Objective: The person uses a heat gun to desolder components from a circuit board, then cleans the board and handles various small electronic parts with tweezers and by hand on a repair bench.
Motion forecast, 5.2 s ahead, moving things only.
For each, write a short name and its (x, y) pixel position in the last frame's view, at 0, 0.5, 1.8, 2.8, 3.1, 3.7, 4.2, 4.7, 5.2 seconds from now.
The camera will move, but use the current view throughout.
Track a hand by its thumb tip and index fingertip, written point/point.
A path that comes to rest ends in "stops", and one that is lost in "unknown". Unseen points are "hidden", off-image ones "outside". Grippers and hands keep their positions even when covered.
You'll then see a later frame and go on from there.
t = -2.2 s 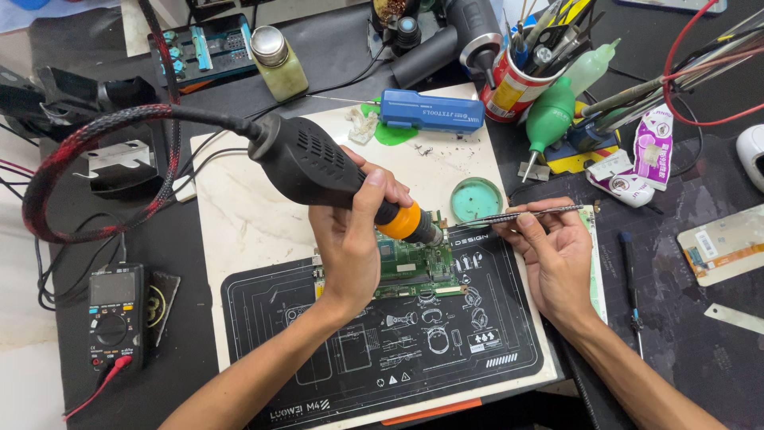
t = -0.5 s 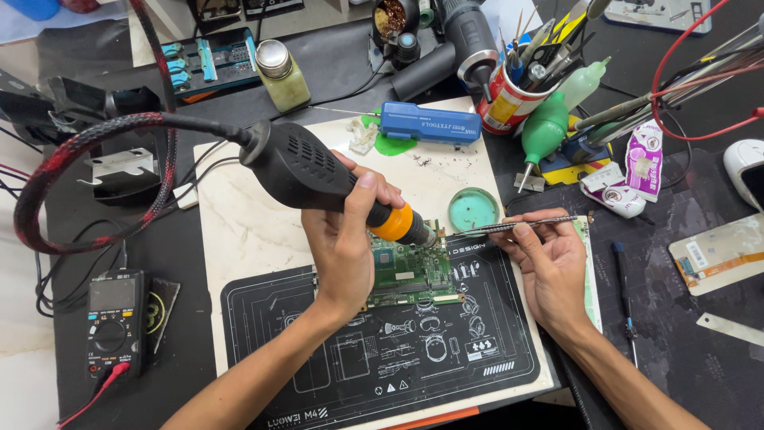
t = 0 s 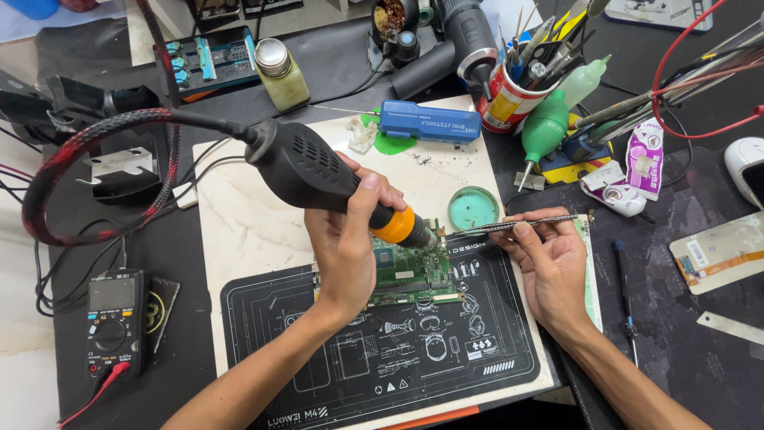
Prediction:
metal tweezers: (511, 226) (510, 226) (498, 238) (496, 238) (495, 237) (497, 236) (502, 233) stops
right hand: (523, 226)/(527, 217) (518, 229)/(522, 219) (492, 245)/(500, 234) (490, 245)/(496, 232) (491, 244)/(496, 232) (492, 242)/(497, 230) (504, 236)/(508, 225) (507, 234)/(512, 225) (510, 234)/(514, 225)

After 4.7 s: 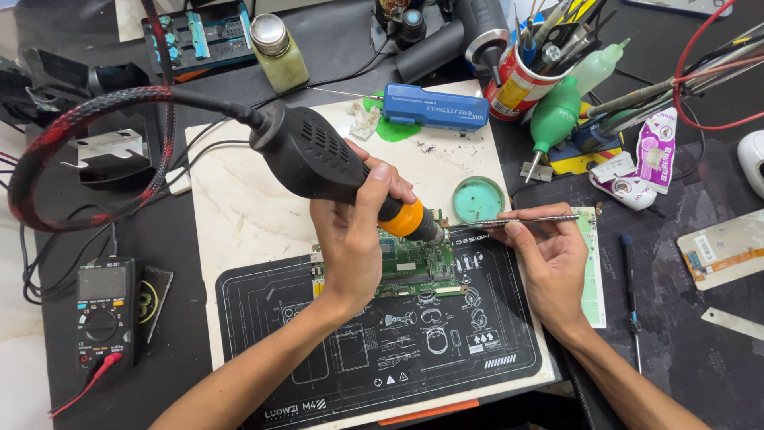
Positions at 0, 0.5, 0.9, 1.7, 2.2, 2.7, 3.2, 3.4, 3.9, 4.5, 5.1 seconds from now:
right hand: (514, 224)/(520, 215) (517, 224)/(522, 215) (517, 223)/(522, 215) (500, 232)/(505, 221) stops

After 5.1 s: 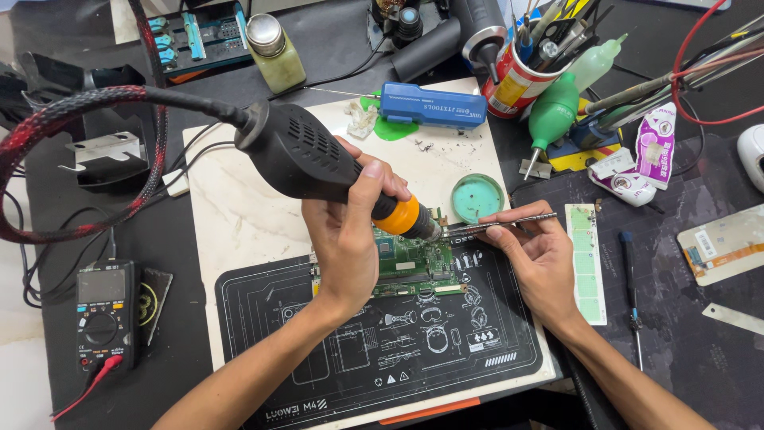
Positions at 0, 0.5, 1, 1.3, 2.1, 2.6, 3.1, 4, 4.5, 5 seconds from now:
black heat gun with orange collar: (322, 166) (327, 168) (365, 154) (360, 152) (335, 152) (298, 143) (296, 143) (336, 150) stops
metal tweezers: (500, 223) (546, 199) (543, 200) (541, 200) (551, 195) (530, 216) (538, 218) (523, 219) (520, 223) (520, 225)
left hand: (374, 170)/(368, 158) (379, 169)/(373, 162) (402, 148)/(390, 127) (403, 146)/(390, 127) (380, 144)/(365, 131) (349, 139)/(344, 131) (351, 139)/(346, 133) (390, 157)/(382, 141) stops
right hand: (495, 231)/(502, 218) (542, 203)/(554, 192) (538, 205)/(554, 195) (533, 206)/(549, 196) (559, 196)/(561, 187) (562, 214)/(544, 213) (562, 215)/(548, 217) (527, 222)/(532, 212) (522, 228)/(531, 216) (522, 231)/(533, 218)

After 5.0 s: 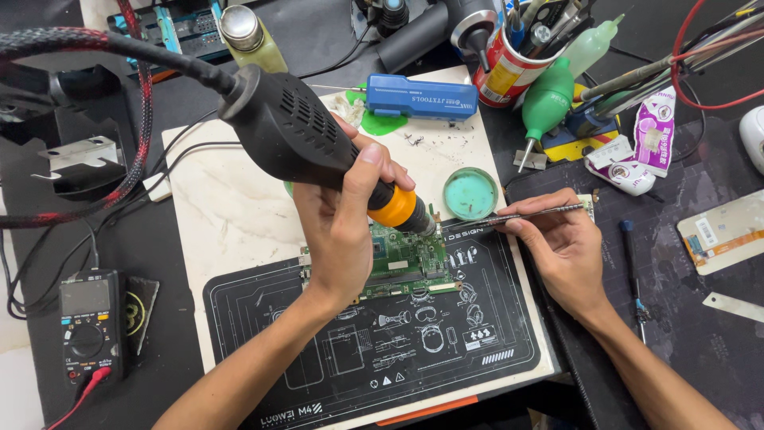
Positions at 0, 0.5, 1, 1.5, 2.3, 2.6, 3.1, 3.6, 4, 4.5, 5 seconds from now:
metal tweezers: (512, 217) (510, 218) (512, 217) (510, 220) (511, 219) (510, 219) (513, 216) (503, 218) (517, 209) (503, 217) (494, 220)
right hand: (515, 223)/(525, 210) (512, 223)/(522, 210) (514, 224)/(523, 212) (513, 227)/(523, 212) (512, 227)/(523, 213) (512, 226)/(523, 212) (538, 210)/(530, 207) (535, 212)/(524, 211) (533, 207)/(534, 196) (499, 224)/(508, 211) (489, 227)/(497, 214)

